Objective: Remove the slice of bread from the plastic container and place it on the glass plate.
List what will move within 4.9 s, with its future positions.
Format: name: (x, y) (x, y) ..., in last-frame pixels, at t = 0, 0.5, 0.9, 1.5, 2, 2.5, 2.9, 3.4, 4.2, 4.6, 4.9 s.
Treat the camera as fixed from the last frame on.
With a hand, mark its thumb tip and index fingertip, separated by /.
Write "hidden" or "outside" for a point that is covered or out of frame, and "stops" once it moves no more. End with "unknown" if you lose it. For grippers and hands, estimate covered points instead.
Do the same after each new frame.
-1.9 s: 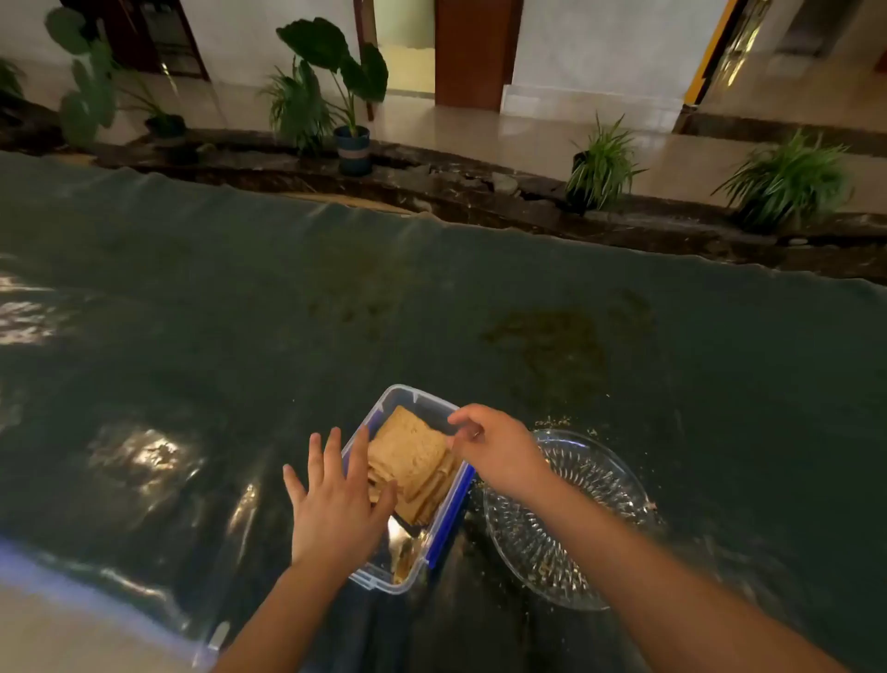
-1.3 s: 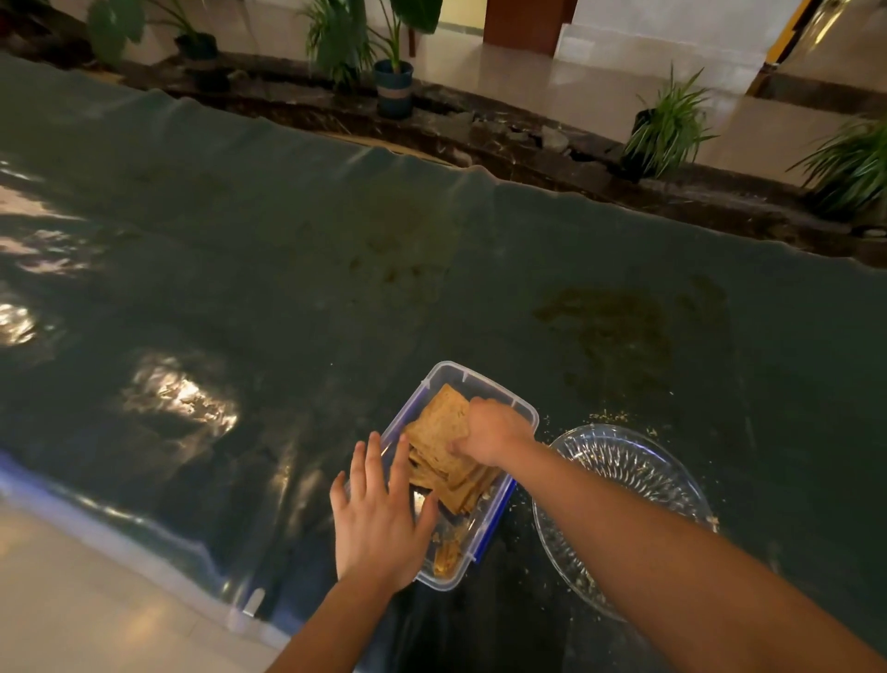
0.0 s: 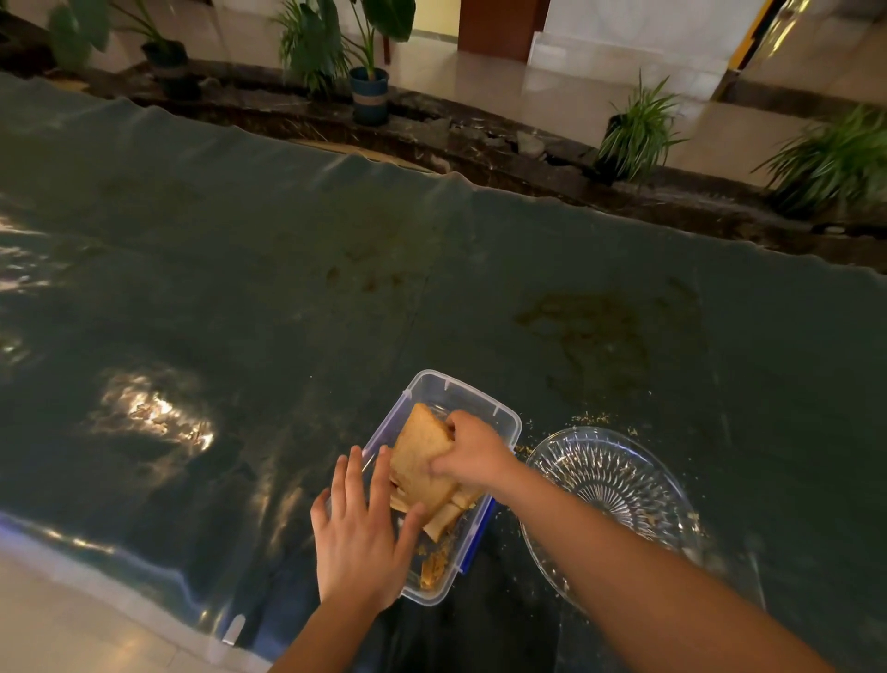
square bread slice: (423, 455) (461, 424) (475, 400) (650, 476) (633, 515) (623, 512) (630, 515) stops
stacked bread slices: (443, 509) (470, 474) (487, 458) (619, 526) (616, 558) (606, 556) (596, 561) stops
notched bread slice: hidden (450, 487) (450, 487) (450, 487) (450, 487) (450, 487) (450, 487) (443, 478) (439, 478) (437, 469) (461, 453)
torn bread slice: hidden hidden hidden hidden hidden hidden hidden hidden hidden (436, 417) (477, 395)
left hand: (418, 501)/(380, 454) (417, 498)/(382, 453) (430, 461)/(441, 456) (596, 512)/(579, 477) (597, 538)/(593, 508) (589, 533)/(591, 509) (525, 485)/(534, 456) (429, 485)/(412, 468) (425, 486)/(420, 478) (422, 468)/(401, 453) (443, 444)/(420, 419)
right hand: (423, 467)/(438, 436) (456, 431)/(477, 414) (472, 408)/(484, 399) (659, 479)/(654, 466) (643, 512)/(643, 506) (645, 518)/(646, 500) (600, 460)/(600, 439) (456, 435)/(451, 418) (432, 460)/(441, 443) (425, 433)/(437, 411) (459, 411)/(474, 396)

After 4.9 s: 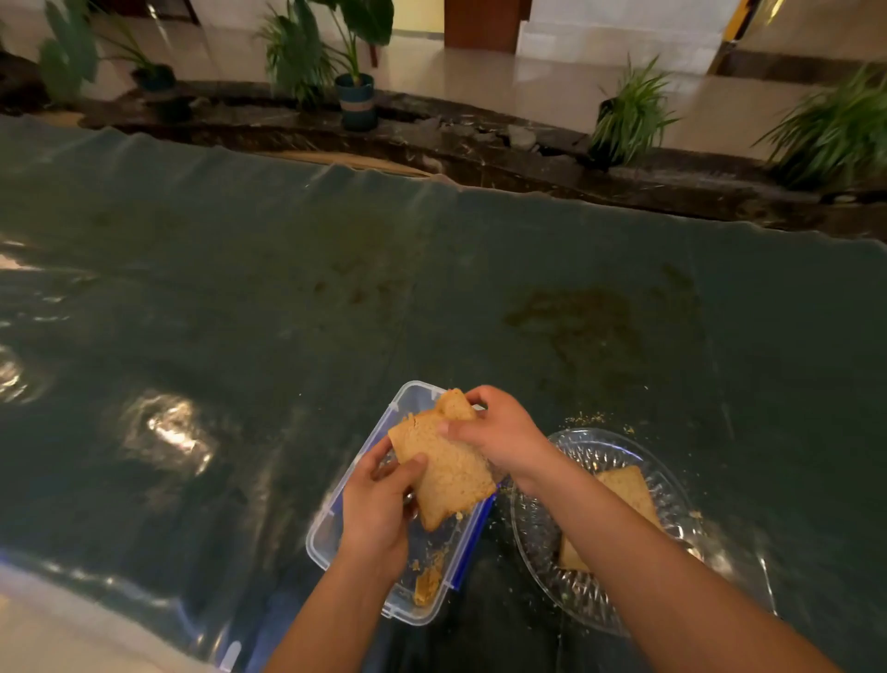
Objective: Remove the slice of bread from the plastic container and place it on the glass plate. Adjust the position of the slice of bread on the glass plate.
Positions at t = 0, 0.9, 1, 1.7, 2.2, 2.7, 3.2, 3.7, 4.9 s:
square bread slice: (619, 505) (619, 505) (619, 505) (619, 505) (619, 505) (619, 505) (634, 540) (656, 547) (683, 541)
stacked bread slices: (572, 555) (572, 555) (572, 555) (572, 555) (572, 555) (572, 555) (572, 555) (587, 573) (592, 563)
notched bread slice: (442, 468) (615, 478) (609, 467) (598, 432) (601, 448) (609, 454) (606, 456) (606, 456) (633, 451)
torn bread slice: (456, 407) (851, 466) (828, 437) (763, 360) (780, 369) (826, 378) (831, 428) stops
left hand: (425, 459)/(401, 434) (593, 465)/(562, 435) (587, 456)/(555, 427) (575, 431)/(559, 392) (575, 457)/(565, 417) (583, 465)/(570, 437) (575, 518)/(561, 491) (581, 498)/(581, 485) (589, 461)/(586, 453)
right hand: (437, 425)/(454, 407) (633, 457)/(635, 447) (628, 446)/(630, 431) (619, 418)/(626, 400) (629, 455)/(632, 437) (641, 467)/(646, 449) (629, 537)/(644, 533) (653, 545)/(670, 543) (672, 561)/(679, 529)

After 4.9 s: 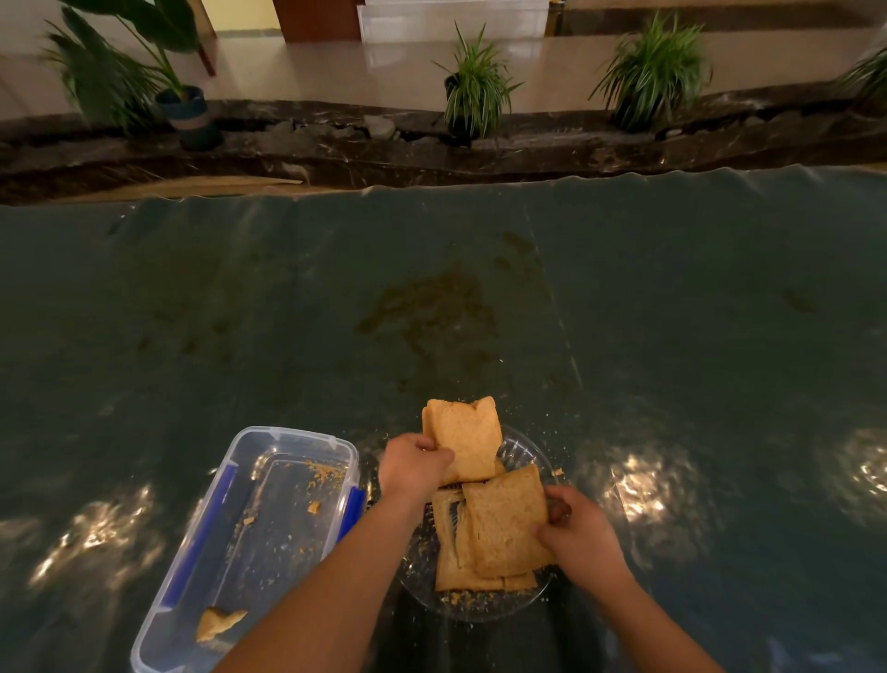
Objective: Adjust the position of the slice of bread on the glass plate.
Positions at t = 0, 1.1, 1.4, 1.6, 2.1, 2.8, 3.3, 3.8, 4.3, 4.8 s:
square bread slice: (510, 520) (519, 482) (507, 489) stops
stacked bread slices: (462, 558) (486, 548) (477, 547) (472, 551) (472, 558) (478, 569) stops
notched bread slice: (463, 441) (424, 481) (424, 481) (424, 481) (424, 481) (424, 481) (424, 481) (431, 487) (431, 497) (426, 513)
torn bread slice: (482, 411) (482, 411) (482, 411) (482, 411) (482, 411) (446, 426) (451, 438) (458, 441) stops
left hand: (447, 454)/(441, 448) (439, 552)/(434, 523) (442, 559)/(443, 520) (442, 566)/(445, 528) (437, 569)/(443, 531) (426, 445)/(433, 402) (423, 454)/(435, 414) (417, 502)/(409, 456) (423, 508)/(401, 492) (407, 530)/(398, 511)
right hand: (534, 529)/(534, 496) (547, 523)/(545, 492) (503, 557)/(502, 537) (499, 566)/(494, 535) (502, 571)/(498, 538) (480, 427)/(460, 405) (481, 437)/(462, 418) (521, 470)/(515, 434) (519, 520)/(534, 469) (529, 501)/(551, 456)

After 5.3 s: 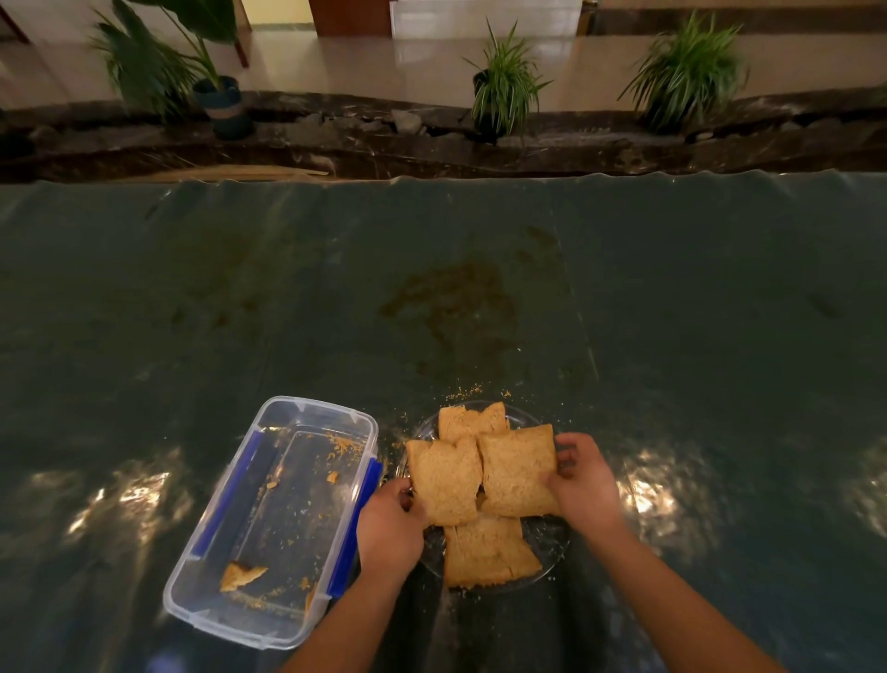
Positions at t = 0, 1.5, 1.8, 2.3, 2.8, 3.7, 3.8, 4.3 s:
left hand: (423, 497)/(423, 487) (430, 500)/(432, 485) (431, 502)/(428, 482) (428, 505)/(430, 487) (458, 576)/(430, 513) (452, 565)/(430, 509) (454, 564)/(431, 508) (458, 448)/(446, 416)
right hand: (542, 480)/(554, 445) (522, 466)/(515, 431) (544, 477)/(550, 439) (554, 490)/(551, 459) (526, 574)/(524, 553) (529, 576)/(520, 558) (527, 574)/(519, 556) (521, 442)/(515, 423)

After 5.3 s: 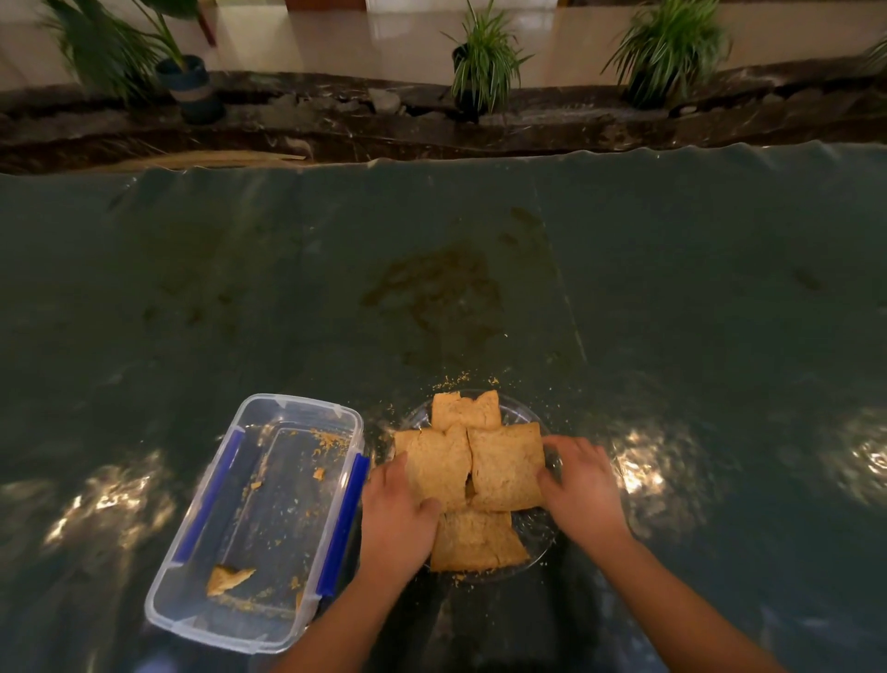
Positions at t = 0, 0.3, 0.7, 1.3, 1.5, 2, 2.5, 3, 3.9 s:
left hand: (430, 497)/(404, 447) (429, 495)/(410, 445) (427, 499)/(432, 470) (437, 560)/(440, 530) (446, 570)/(444, 527) (443, 556)/(443, 522) (451, 559)/(448, 527) (433, 519)/(412, 467) (420, 499)/(409, 453)
right hand: (542, 469)/(543, 442) (539, 479)/(540, 447) (539, 505)/(540, 474) (529, 552)/(521, 531) (519, 558)/(511, 536) (517, 558)/(506, 535) (517, 550)/(513, 543) (528, 519)/(535, 478) (544, 497)/(546, 464)

